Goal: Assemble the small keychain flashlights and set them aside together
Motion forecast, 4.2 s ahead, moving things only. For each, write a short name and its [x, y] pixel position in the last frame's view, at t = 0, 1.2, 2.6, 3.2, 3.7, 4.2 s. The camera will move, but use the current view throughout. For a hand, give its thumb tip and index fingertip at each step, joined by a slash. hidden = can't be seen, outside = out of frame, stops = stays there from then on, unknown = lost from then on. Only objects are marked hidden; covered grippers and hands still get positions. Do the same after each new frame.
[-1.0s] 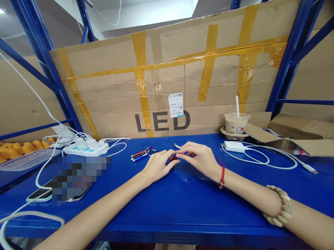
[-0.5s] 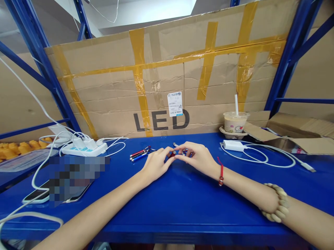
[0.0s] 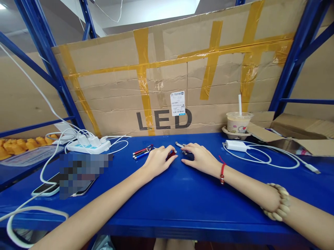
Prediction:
right hand: [183, 160]/[181, 151] [182, 162]/[180, 158] [182, 160]/[184, 162] [181, 150]/[180, 150] [181, 150]/[180, 150] [185, 156]/[183, 157]

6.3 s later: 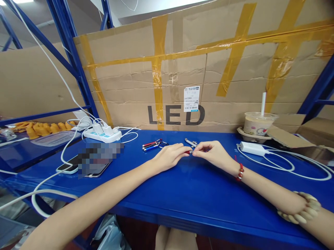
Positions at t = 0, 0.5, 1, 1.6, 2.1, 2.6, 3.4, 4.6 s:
small silver flashlight end cap: [192, 152] [189, 149] [191, 149] [190, 153] [191, 152] [191, 151] [198, 169] [198, 169]

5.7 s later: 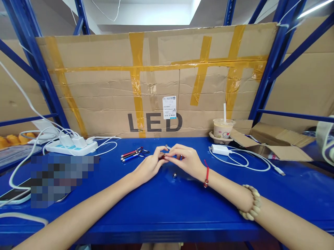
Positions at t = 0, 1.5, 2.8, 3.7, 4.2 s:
small silver flashlight end cap: [174, 175] hidden [167, 153] [168, 160] [166, 158]
left hand: [165, 158]/[167, 151] [166, 159]/[166, 155] [164, 157]/[166, 157] [165, 161]/[168, 159] [164, 159]/[167, 159]

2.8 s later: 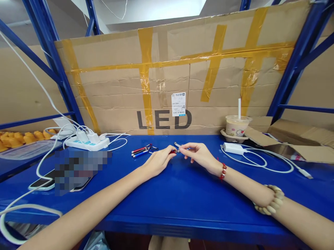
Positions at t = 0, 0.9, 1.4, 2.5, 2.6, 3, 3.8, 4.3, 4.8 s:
red keychain flashlight body: [173, 152] [175, 156] [174, 154] [176, 156] [176, 156] [176, 155] [174, 151] [175, 153] [186, 163]
small silver flashlight end cap: [178, 150] [179, 157] [178, 154] [179, 156] [180, 156] [179, 155] [178, 151] [178, 153] [201, 185]
left hand: [175, 154]/[177, 153] [176, 158]/[179, 156] [175, 156]/[178, 156] [177, 158]/[177, 158] [177, 158]/[177, 157] [178, 157]/[181, 155] [174, 153]/[177, 152] [176, 154]/[179, 155] [184, 163]/[184, 165]
right hand: [180, 150]/[178, 150] [177, 157]/[179, 160] [180, 156]/[180, 157] [177, 156]/[183, 161] [177, 156]/[183, 161] [177, 156]/[181, 159] [179, 150]/[179, 153] [180, 155]/[177, 153] [181, 161]/[184, 167]

